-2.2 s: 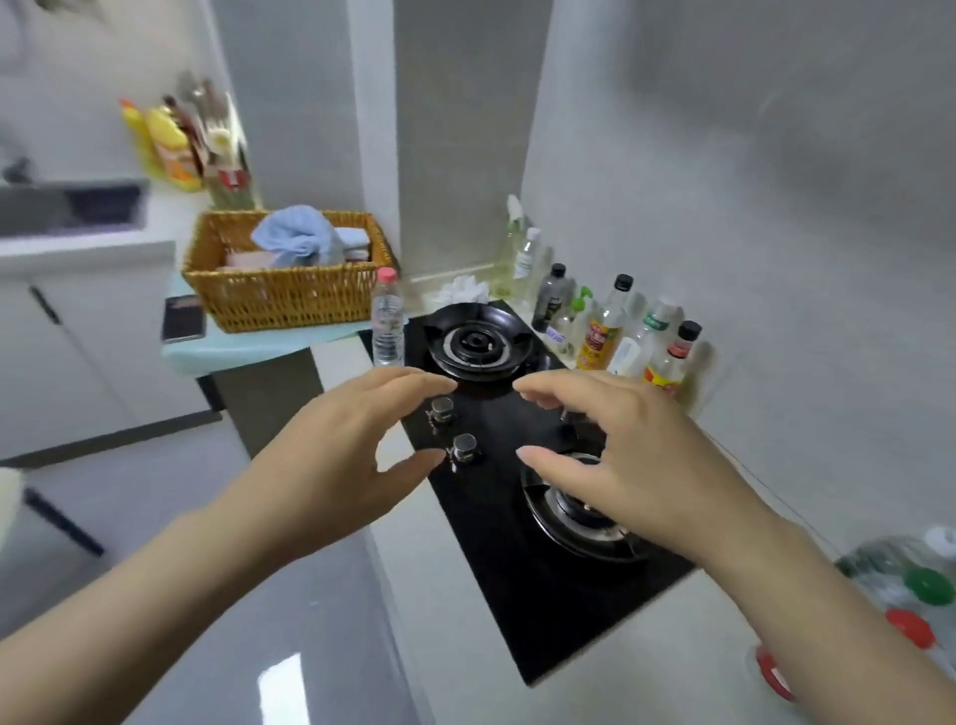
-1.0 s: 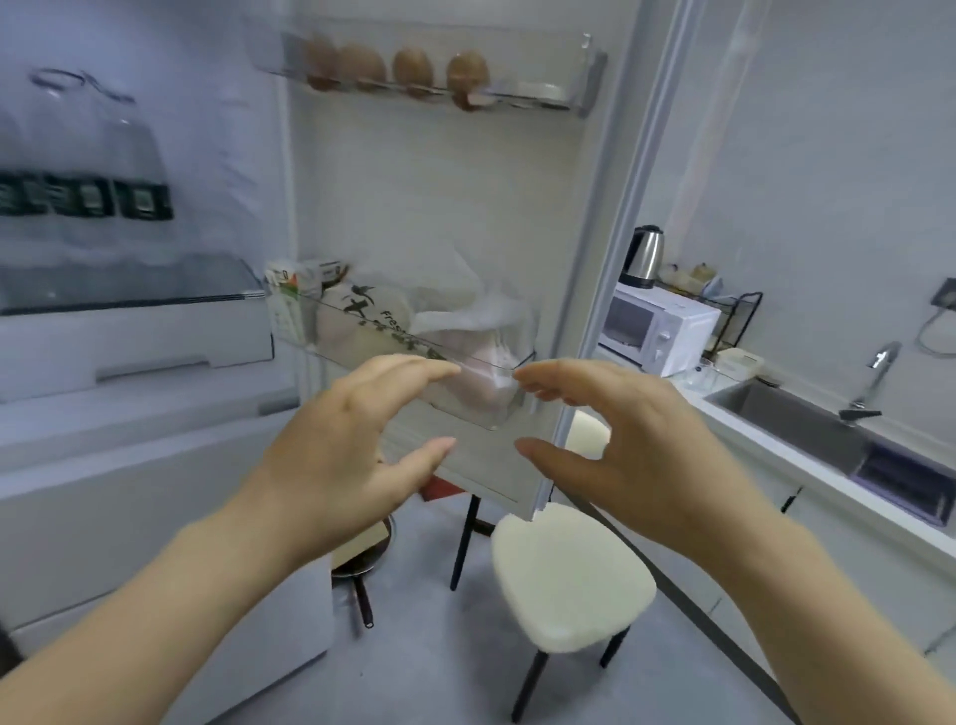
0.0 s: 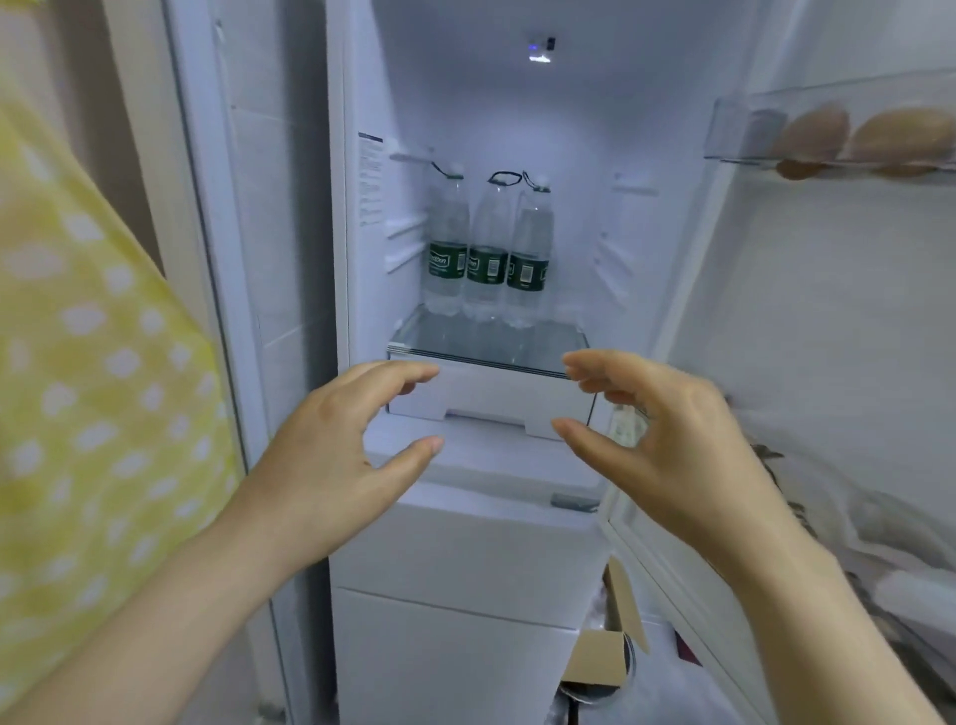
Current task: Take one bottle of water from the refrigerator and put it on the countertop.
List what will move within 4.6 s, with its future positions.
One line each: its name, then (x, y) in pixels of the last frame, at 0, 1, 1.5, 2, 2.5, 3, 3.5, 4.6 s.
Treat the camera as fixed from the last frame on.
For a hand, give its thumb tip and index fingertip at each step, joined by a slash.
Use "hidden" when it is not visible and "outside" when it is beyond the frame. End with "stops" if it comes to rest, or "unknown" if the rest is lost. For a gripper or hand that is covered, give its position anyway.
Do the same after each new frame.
large full water bottle with green label: (530, 254) (530, 254) (530, 254) (530, 254) (530, 254) (533, 254) (536, 252) (540, 233)
left hand: (439, 441)/(446, 368) (461, 291)/(459, 263) (492, 279)/(492, 254) (507, 265)/(505, 243) (517, 237)/(512, 215) (537, 225)/(518, 195) (550, 228)/(531, 208) (543, 207)/(531, 180)
right hand: (556, 421)/(558, 353) (510, 294)/(517, 269) (523, 290)/(531, 271) (531, 290)/(545, 277) (513, 290)/(538, 277) (511, 291)/(534, 275) (511, 294)/(536, 276) (502, 302)/(529, 276)

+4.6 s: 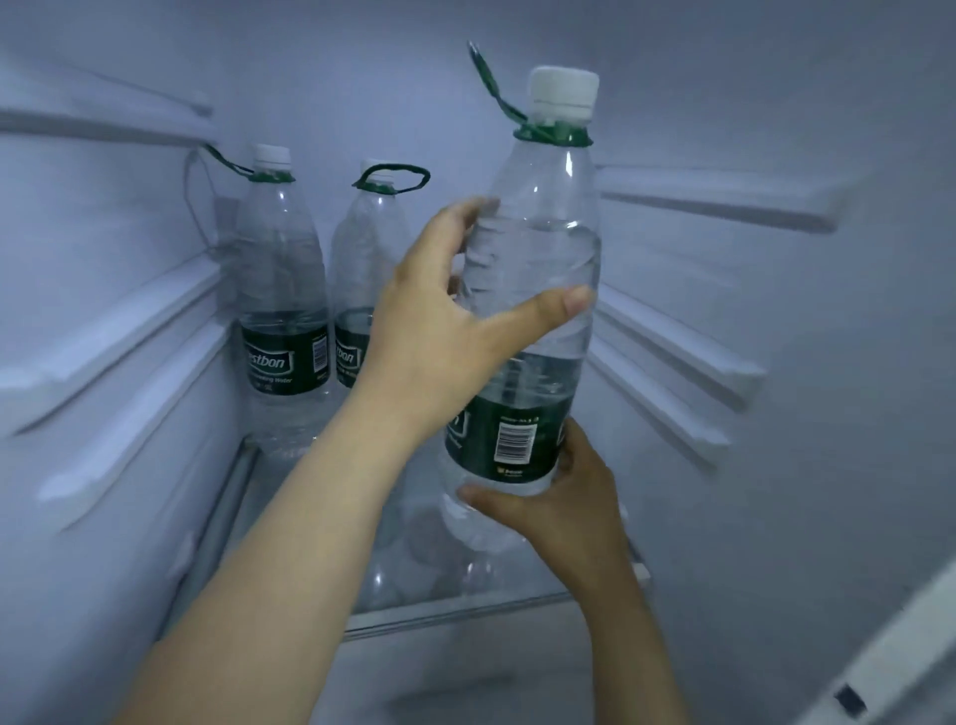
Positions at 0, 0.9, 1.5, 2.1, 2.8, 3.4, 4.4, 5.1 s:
right hand: (458, 503)/(511, 423) outside unknown

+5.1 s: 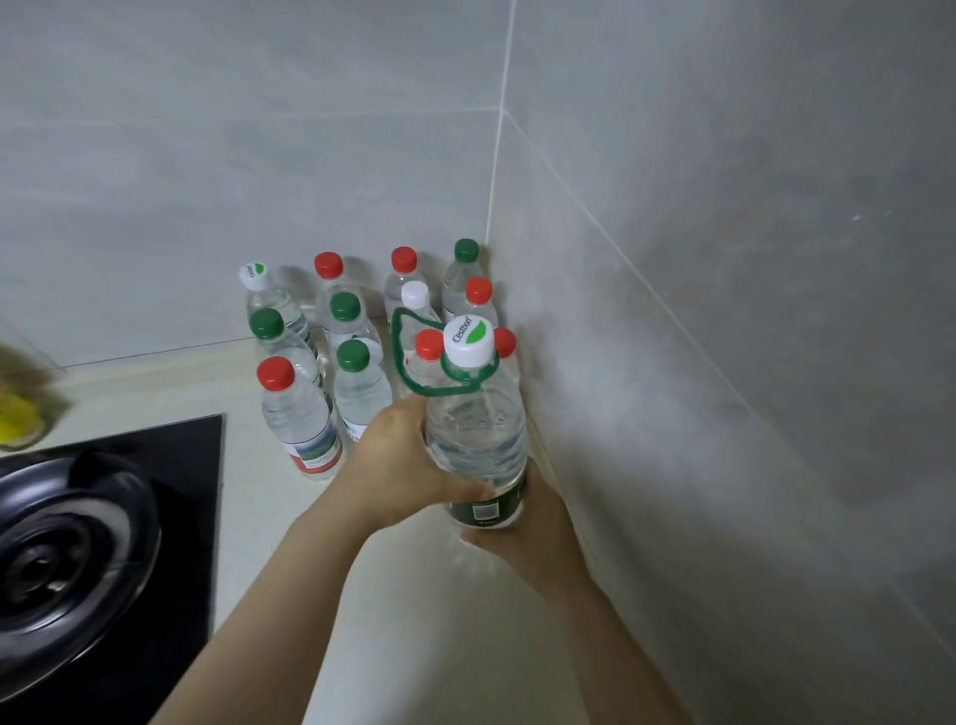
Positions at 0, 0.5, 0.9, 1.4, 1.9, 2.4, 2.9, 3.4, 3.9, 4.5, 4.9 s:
large full water bottle with green label: (478, 431) (512, 417) (525, 431) (531, 419) (530, 434) (530, 434) (530, 434) hidden hidden hidden hidden
left hand: (496, 493)/(466, 411) (521, 472)/(505, 386) (528, 481)/(515, 396) (529, 473)/(517, 396) (482, 492)/(473, 419) (170, 568)/(162, 495) outside unknown
right hand: (458, 533)/(490, 459) (474, 506)/(509, 452) (485, 504)/(514, 463) (483, 503)/(520, 457) (523, 530)/(547, 482) (299, 532)/(308, 467) outside unknown

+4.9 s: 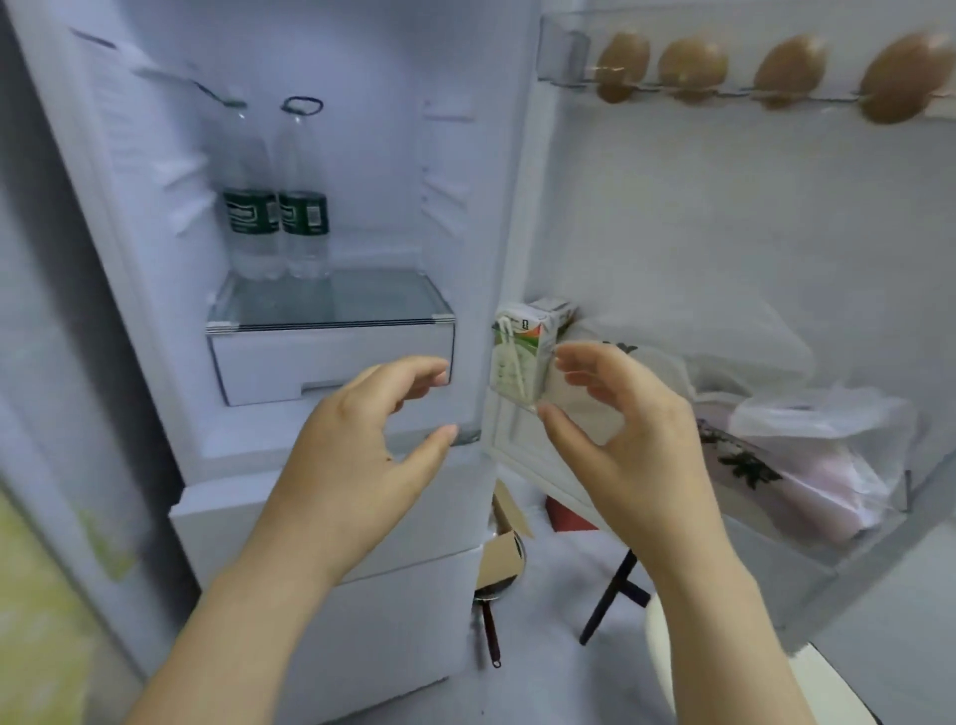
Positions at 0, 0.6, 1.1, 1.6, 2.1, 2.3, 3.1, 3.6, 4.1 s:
left hand: (448, 429)/(453, 365) (302, 339)/(299, 296) (253, 296)/(251, 258) (281, 250)/(274, 222) (280, 237)/(270, 211) (285, 234)/(277, 212) (273, 222)/(263, 201) (279, 180)/(262, 156) (308, 146)/(270, 109)
right hand: (545, 408)/(554, 358) (371, 334)/(375, 298) (314, 297)/(318, 269) (314, 248)/(315, 226) (312, 243)/(314, 224) (317, 246)/(319, 227) (292, 249)/(308, 221) stops

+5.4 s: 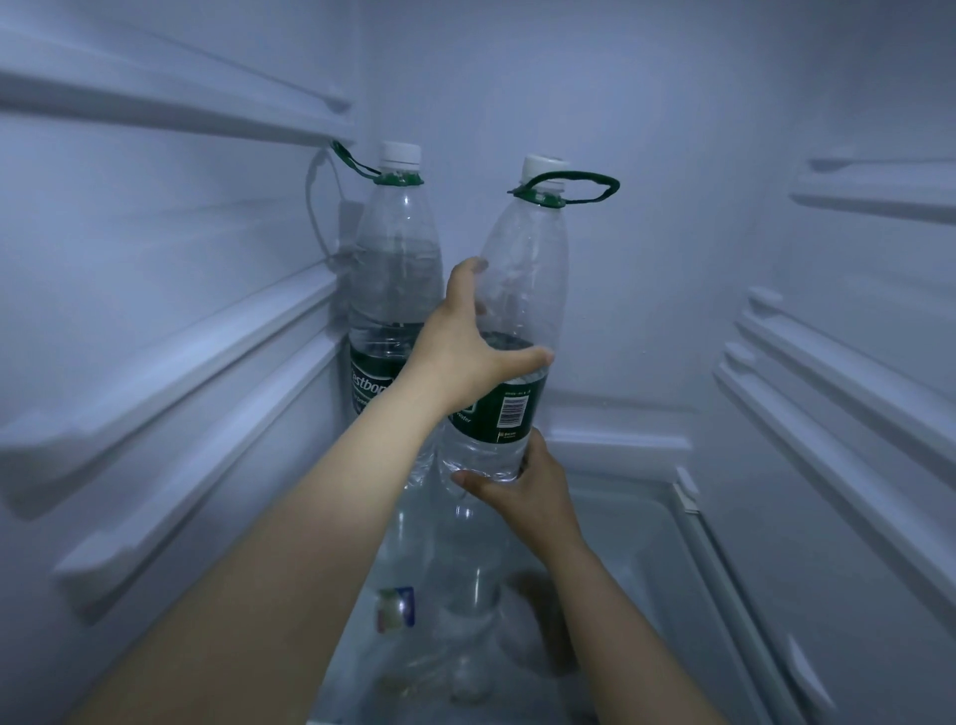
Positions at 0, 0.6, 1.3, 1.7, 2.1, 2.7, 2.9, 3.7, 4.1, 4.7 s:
large half-full water bottle with green label: (512, 332) (531, 318) (612, 233) (613, 370) (687, 558) hidden hidden hidden hidden hidden
left hand: (556, 353)/(490, 264) (569, 374)/(500, 280) (636, 355)/(537, 211) (663, 567)/(542, 339) outside/(581, 471) unknown
right hand: (455, 476)/(497, 426) (463, 472)/(505, 422) (513, 494)/(564, 415) (526, 679)/(587, 554) outside/(621, 716) unknown

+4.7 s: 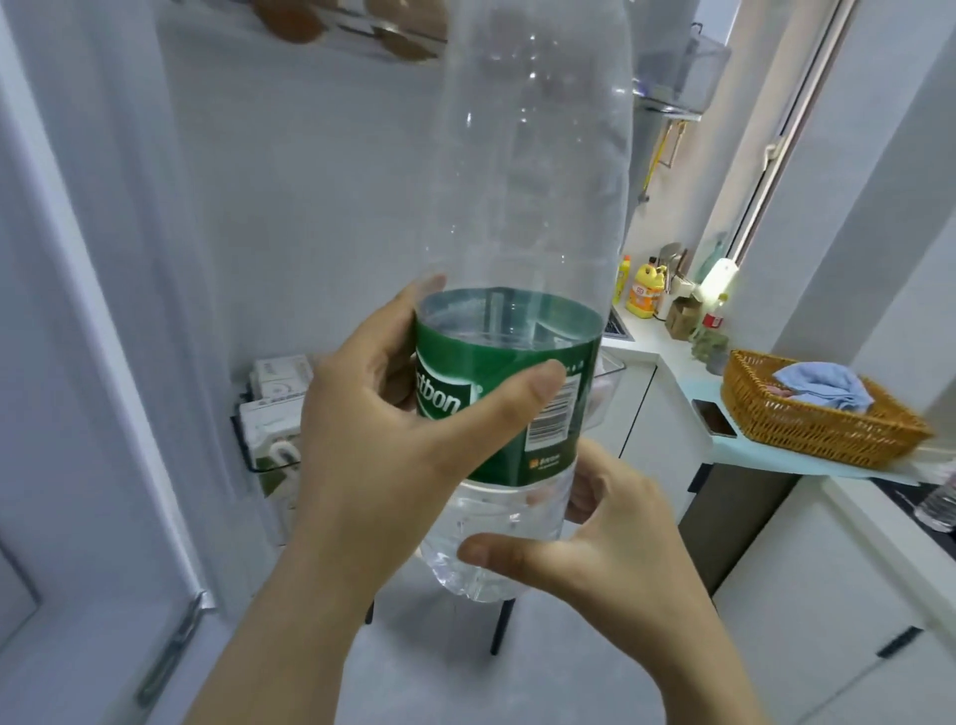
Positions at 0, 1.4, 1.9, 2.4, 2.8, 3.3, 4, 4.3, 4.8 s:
large half-full water bottle with green label: (520, 262) outside outside hidden hidden hidden hidden outside outside
left hand: (564, 383)/(504, 286) outside outside unknown
right hand: (460, 572)/(489, 460) outside outside outside outside outside outside outside outside

